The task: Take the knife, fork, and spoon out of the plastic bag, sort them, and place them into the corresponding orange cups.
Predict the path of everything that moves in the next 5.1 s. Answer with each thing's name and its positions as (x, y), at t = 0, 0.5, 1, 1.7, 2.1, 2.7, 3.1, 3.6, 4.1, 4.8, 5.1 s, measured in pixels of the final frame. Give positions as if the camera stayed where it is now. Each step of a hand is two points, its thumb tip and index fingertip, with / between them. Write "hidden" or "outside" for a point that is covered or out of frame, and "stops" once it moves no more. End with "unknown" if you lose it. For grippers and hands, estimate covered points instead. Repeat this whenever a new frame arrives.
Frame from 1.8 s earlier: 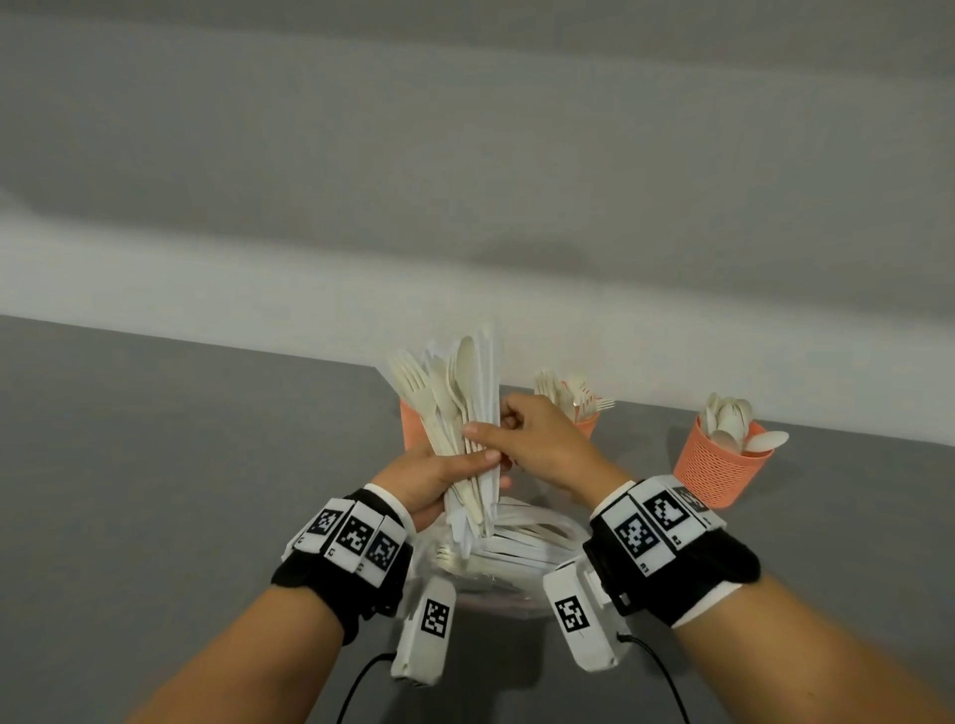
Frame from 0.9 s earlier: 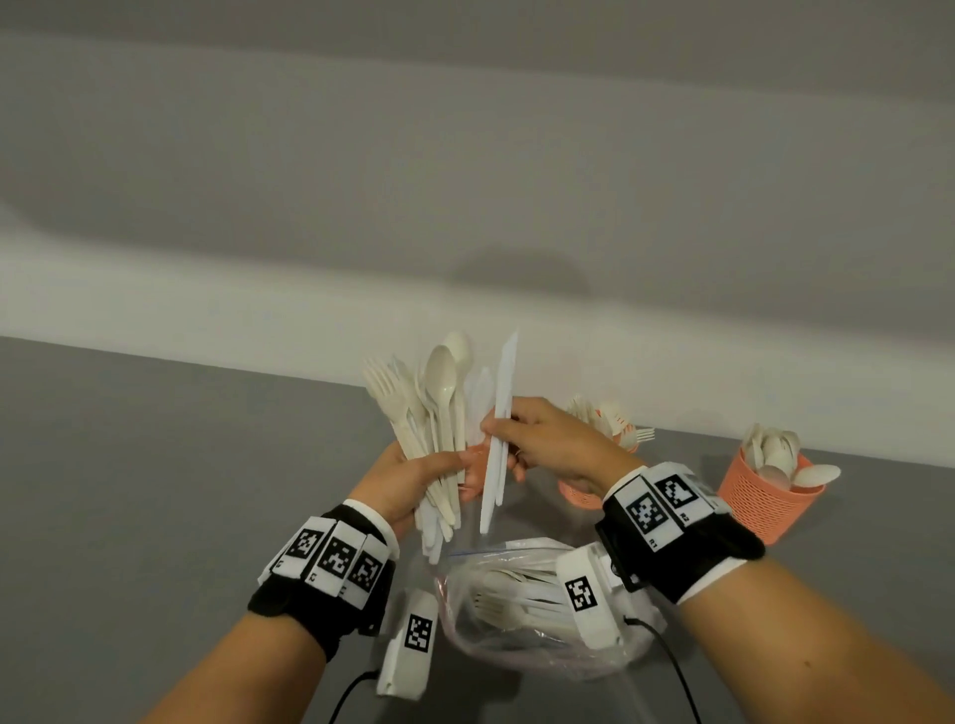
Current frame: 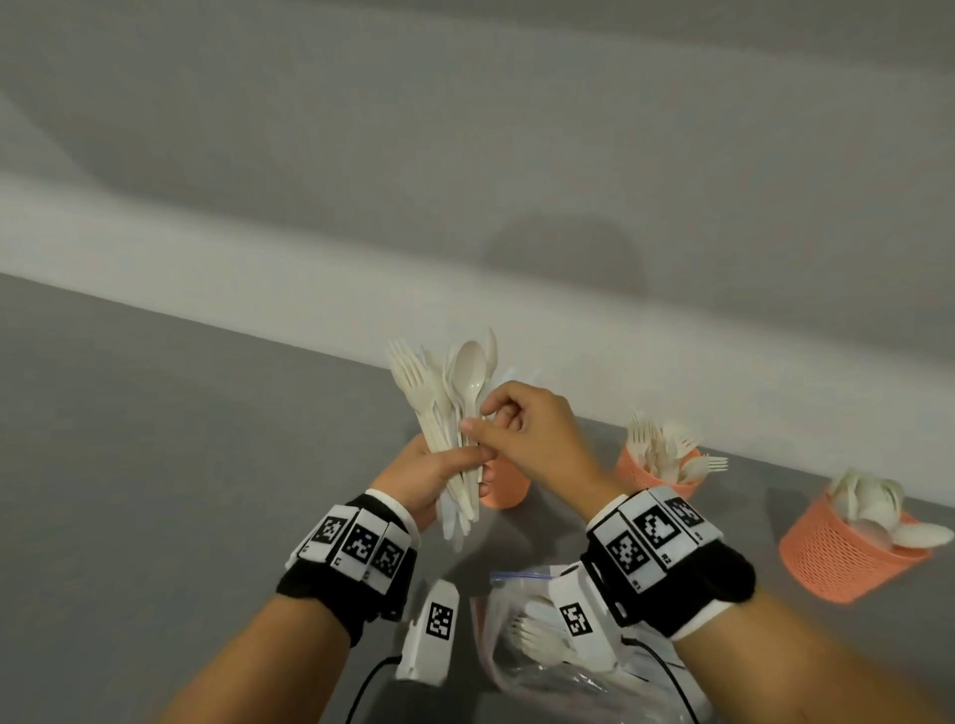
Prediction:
bunch of white plastic cutlery: (446, 421) (458, 428) (443, 423) (461, 426) (443, 423) (434, 421) (408, 402) (399, 409) (384, 415) (424, 417) (412, 410)
white plastic knives: hidden hidden (469, 402) (501, 410) (549, 388) (516, 413) hidden hidden hidden hidden hidden
white plastic knife: hidden hidden hidden hidden hidden hidden hidden hidden (478, 447) (554, 382) (522, 408)
left hand: (499, 450)/(501, 435) (500, 454)/(508, 432) (487, 420)/(493, 408) (507, 435)/(520, 430) (479, 431)/(484, 429) (465, 423)/(445, 399) (444, 412)/(417, 385) (425, 395)/(402, 383) (413, 404)/(396, 399) (453, 420)/(426, 392) (446, 400)/(450, 400)
right hand: (460, 419)/(480, 415) (496, 426)/(492, 436) (490, 426)/(489, 455) (494, 411)/(502, 427) (561, 362)/(547, 357) (529, 407)/(526, 396) (434, 478)/(442, 477) (471, 501)/(492, 514) (494, 449)/(493, 444) (584, 349)/(582, 357) (547, 398)/(531, 375)

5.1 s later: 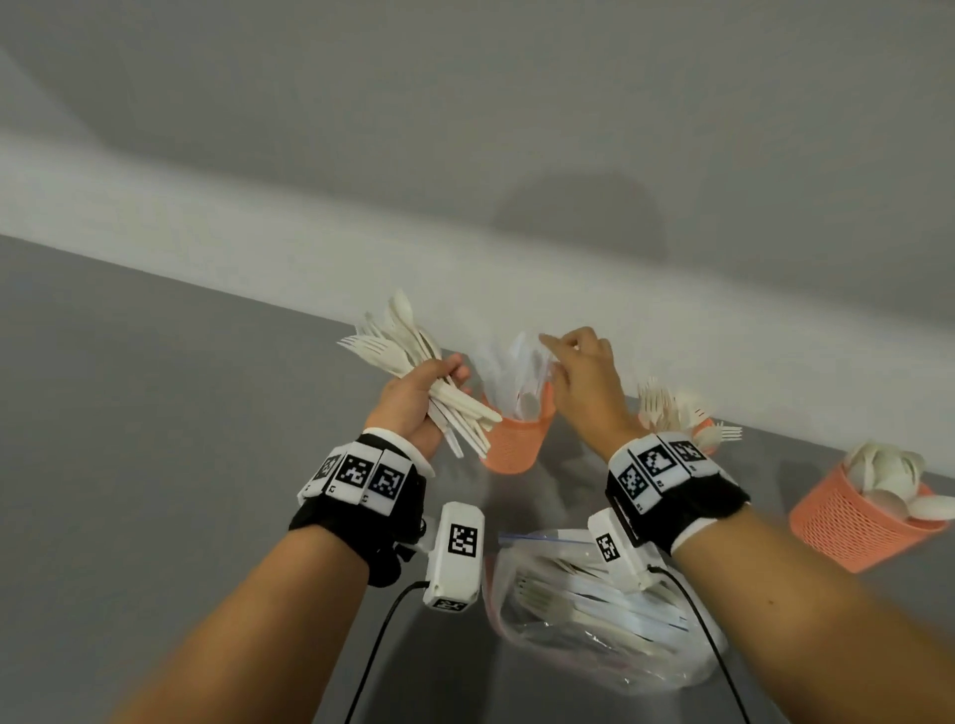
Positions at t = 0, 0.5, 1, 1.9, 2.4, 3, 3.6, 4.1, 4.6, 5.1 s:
bunch of white plastic cutlery: (421, 373) (457, 350) (462, 373) (457, 384) (437, 371) (429, 375) (407, 382) (472, 392) (489, 393) (505, 392)
white plastic knives: hidden hidden (462, 358) (486, 387) (463, 392) (476, 411) (511, 395) (533, 375) hidden hidden
left hand: (455, 364)/(459, 363) (498, 360)/(504, 360) (499, 362)/(504, 372) (492, 365)/(512, 374) (481, 365)/(485, 373) (472, 376)/(475, 376) (444, 372)/(444, 367) (509, 401)/(519, 403) (527, 398)/(537, 375) (553, 406)/(550, 385)
right hand: (557, 363)/(541, 340) (472, 427)/(484, 377) (473, 449)/(474, 443) (491, 390)/(502, 409) (485, 439)/(486, 412) (487, 456)/(489, 454) (526, 427)/(507, 433) (541, 354)/(537, 341) (508, 372)/(517, 385) (555, 375)/(539, 395)

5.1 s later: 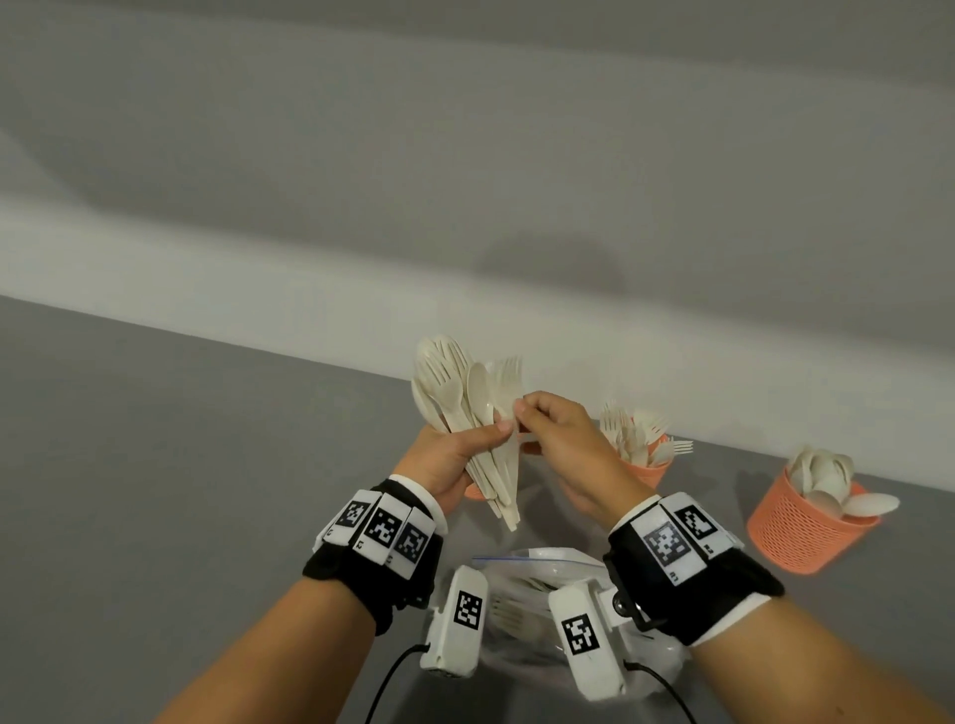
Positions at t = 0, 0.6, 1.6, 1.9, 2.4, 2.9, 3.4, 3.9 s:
bunch of white plastic cutlery: (470, 418) (487, 431) (581, 471) (598, 478) (586, 469) (551, 438) (565, 427) (572, 426)
bunch of white plastic forks: hidden hidden (645, 466) (657, 472) (647, 467) (712, 408) (661, 412) (644, 437)
left hand: (514, 427)/(513, 409) (522, 451)/(532, 428) (614, 480)/(631, 453) (620, 460)/(646, 465) (621, 461)/(626, 460) (566, 421)/(575, 424) (595, 418)/(601, 414) (600, 415)/(604, 409)
right hand: (515, 399)/(502, 419) (510, 418)/(519, 440) (610, 455)/(624, 473) (628, 462)/(630, 478) (622, 457)/(617, 477) (707, 391)/(699, 387) (646, 393)/(662, 364) (627, 407)/(636, 403)

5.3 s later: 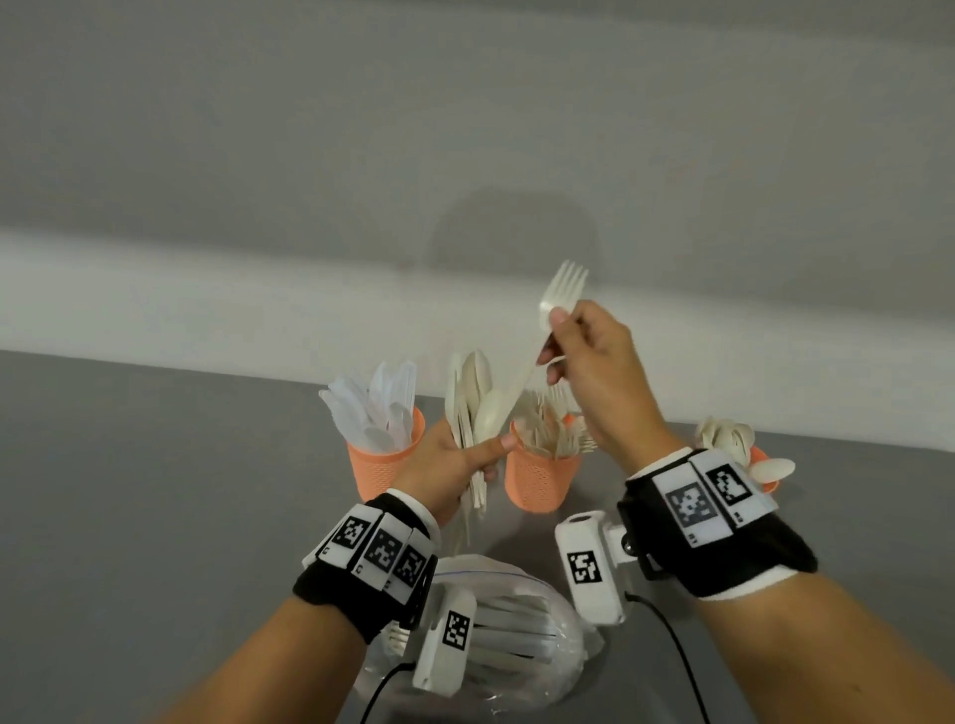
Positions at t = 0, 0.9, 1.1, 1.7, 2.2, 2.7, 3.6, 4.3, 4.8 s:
bunch of white plastic cutlery: (470, 424) (516, 413) (603, 424) (852, 406) (775, 415) (752, 427) hidden hidden hidden
clear plastic zip bag: (492, 634) (492, 634) (492, 634) (492, 634) (492, 634) (492, 634) (492, 634) (483, 631) (467, 635)
left hand: (517, 438)/(502, 436) (568, 441)/(560, 452) (640, 506)/(642, 488) (754, 515)/(677, 443) (785, 491)/(720, 427) (772, 496)/(714, 441) (720, 466)/(699, 413) (417, 658)/(418, 597) (386, 654)/(421, 578)
right hand: (555, 311)/(546, 332) (516, 422)/(520, 394) (554, 451)/(547, 428) (818, 388)/(820, 391) (741, 417)/(745, 408) (757, 402)/(741, 385) (811, 396)/(814, 393) (476, 660)/(469, 583) (479, 660)/(486, 615)

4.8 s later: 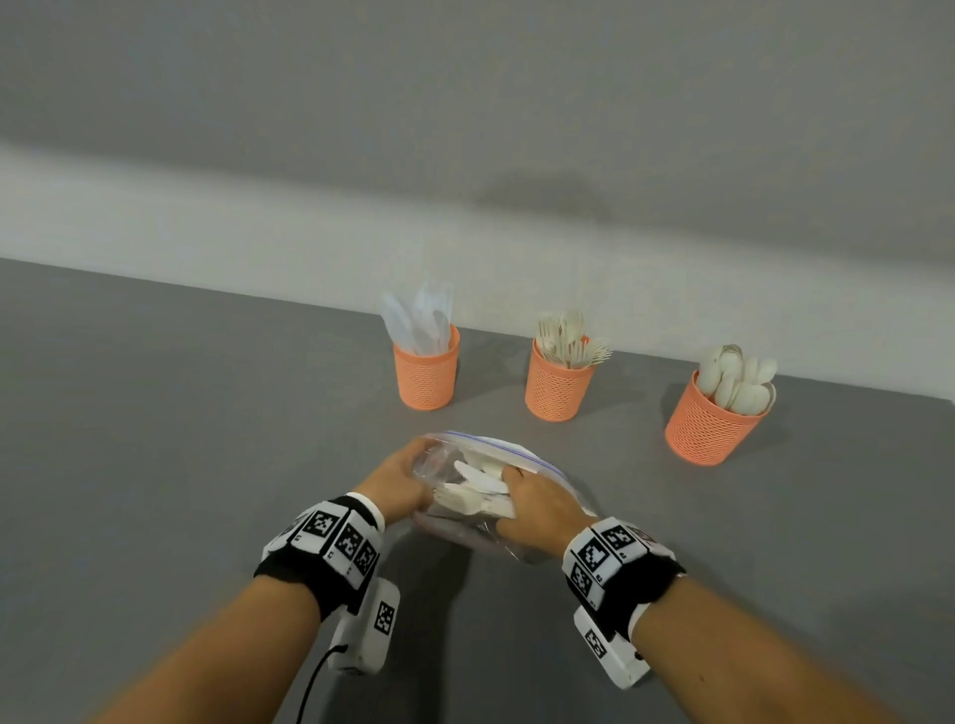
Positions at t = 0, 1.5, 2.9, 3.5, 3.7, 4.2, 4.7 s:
small bunch of white plastic cutlery: (477, 490) (514, 400) (411, 355) (346, 324) (352, 321) (370, 318) (387, 315)
white plastic knives: hidden hidden (501, 346) (457, 273) (442, 309) hidden hidden
left hand: (426, 498)/(454, 450) (545, 386)/(534, 386) (442, 339)/(447, 336) (365, 298)/(378, 289) (374, 300)/(386, 285) (387, 293)/(388, 291) (393, 292)/(405, 292)
right hand: (498, 516)/(504, 487) (498, 422)/(490, 409) (492, 350)/(481, 366) (437, 291)/(430, 287) (429, 308)/(422, 313) (398, 312)/(406, 306) (403, 339)/(409, 336)

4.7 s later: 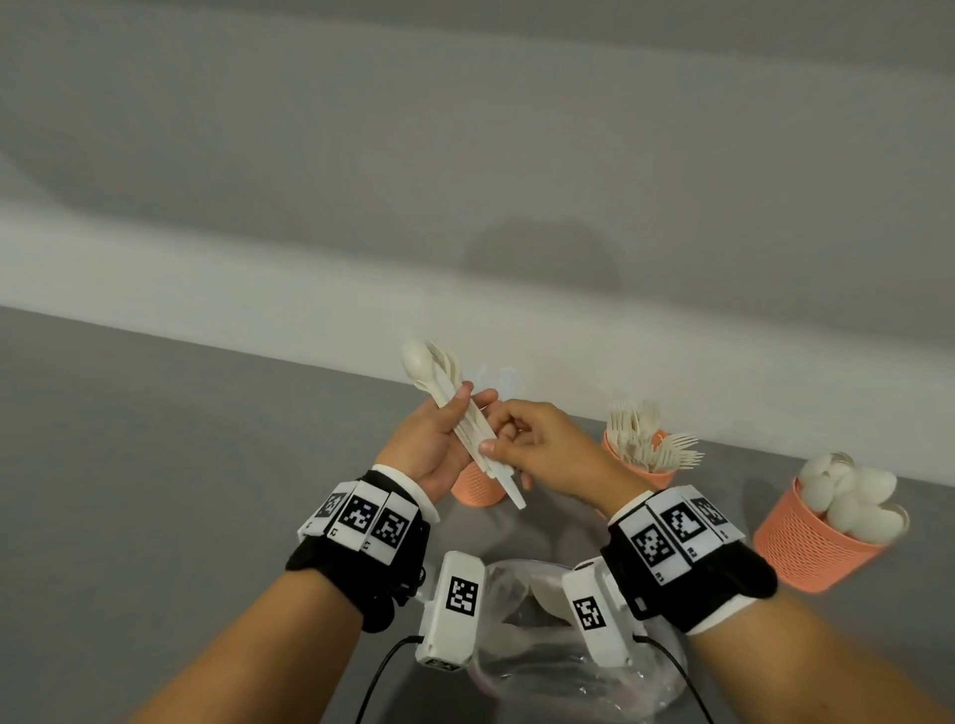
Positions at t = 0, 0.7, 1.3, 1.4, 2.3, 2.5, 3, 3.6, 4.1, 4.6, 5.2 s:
small bunch of white plastic cutlery: (461, 415) (457, 413) (461, 422) (462, 426) (420, 411) (424, 409) (457, 404) (549, 443) (634, 460) (612, 456) (582, 437)
white plastic knives: hidden hidden (495, 383) (494, 387) (568, 326) (517, 371) (507, 399) hidden hidden hidden hidden
few white plastic forks: hidden hidden hidden hidden hidden hidden hidden hidden (671, 478) (683, 412) (670, 416)
left hand: (469, 388)/(483, 390) (474, 397)/(491, 391) (479, 408)/(506, 399) (483, 410)/(508, 403) (442, 390)/(446, 387) (449, 385)/(454, 387) (477, 383)/(491, 381) (565, 408)/(598, 423) (669, 433)/(702, 458) (632, 445)/(654, 452) (600, 419)/(622, 419)
right hand: (479, 443)/(484, 439) (491, 412)/(491, 416) (485, 424)/(478, 406) (482, 428)/(480, 406) (549, 349)/(541, 340) (507, 363)/(502, 357) (498, 380)/(507, 346) (572, 418)/(561, 411) (650, 456)/(653, 464) (688, 403)/(683, 416) (666, 387)/(668, 373)

